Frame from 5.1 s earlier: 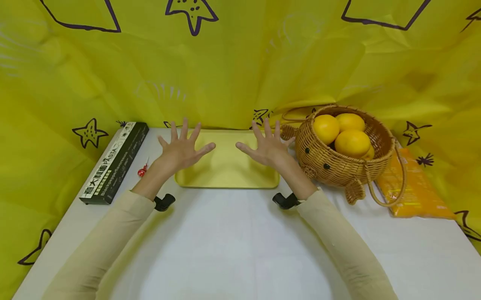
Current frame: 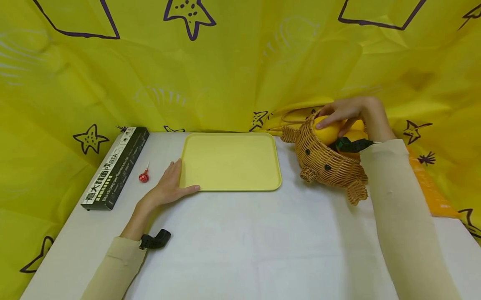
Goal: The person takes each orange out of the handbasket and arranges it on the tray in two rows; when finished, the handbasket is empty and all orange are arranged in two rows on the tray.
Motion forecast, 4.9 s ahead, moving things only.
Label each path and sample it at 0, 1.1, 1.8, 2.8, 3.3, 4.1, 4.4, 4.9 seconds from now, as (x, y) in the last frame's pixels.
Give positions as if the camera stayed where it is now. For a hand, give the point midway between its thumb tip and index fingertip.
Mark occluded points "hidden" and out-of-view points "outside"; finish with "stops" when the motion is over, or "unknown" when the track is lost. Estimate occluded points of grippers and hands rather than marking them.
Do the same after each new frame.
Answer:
orange: (326, 130) (294, 108) (259, 119) (220, 119) (197, 132) (191, 135) stops
right hand: (321, 120) (301, 95) (265, 102) (218, 113) (196, 127) (190, 130) (189, 129) (199, 142)

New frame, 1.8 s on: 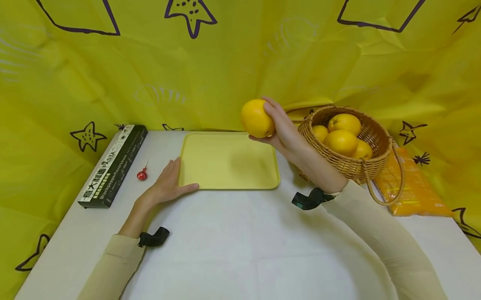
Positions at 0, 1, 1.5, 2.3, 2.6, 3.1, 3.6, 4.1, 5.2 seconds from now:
orange: (259, 118) (219, 118) (196, 130) (189, 133) stops
right hand: (265, 101) (218, 112) (195, 126) (189, 128) (188, 128) (199, 140) (287, 152) (337, 114) (341, 119)

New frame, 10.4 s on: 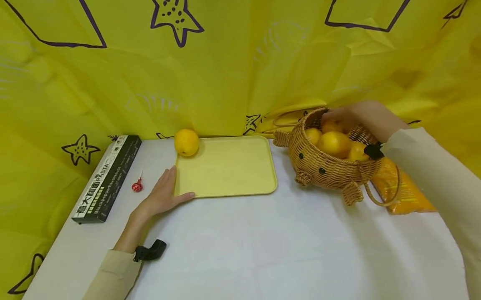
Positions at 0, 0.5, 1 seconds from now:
orange: hidden (335, 123) (341, 112)

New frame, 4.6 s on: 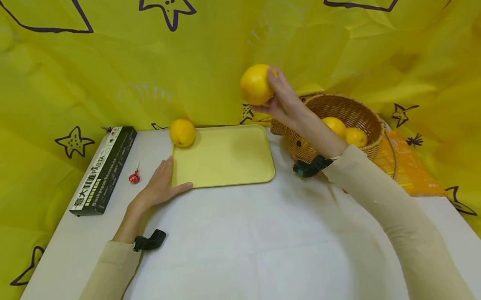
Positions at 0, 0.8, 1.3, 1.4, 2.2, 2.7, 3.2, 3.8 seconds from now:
orange: (259, 84) (211, 124) (206, 131) stops
right hand: (267, 66) (212, 117) (209, 123) (209, 123) (251, 130) (319, 104) (334, 104) unknown

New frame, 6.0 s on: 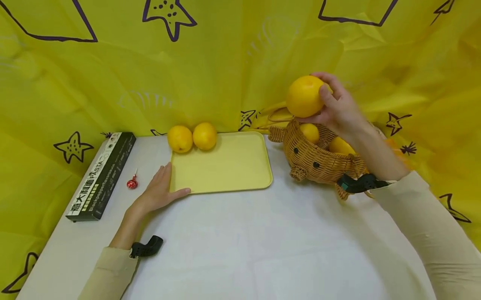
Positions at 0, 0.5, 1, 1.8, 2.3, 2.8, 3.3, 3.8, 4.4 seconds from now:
orange: (307, 96) (275, 113) (255, 114) (236, 114) (228, 123) (227, 131) (228, 132) stops
right hand: (319, 80) (280, 103) (260, 104) (239, 106) (229, 117) (226, 129) (227, 130) (229, 132) (233, 131)

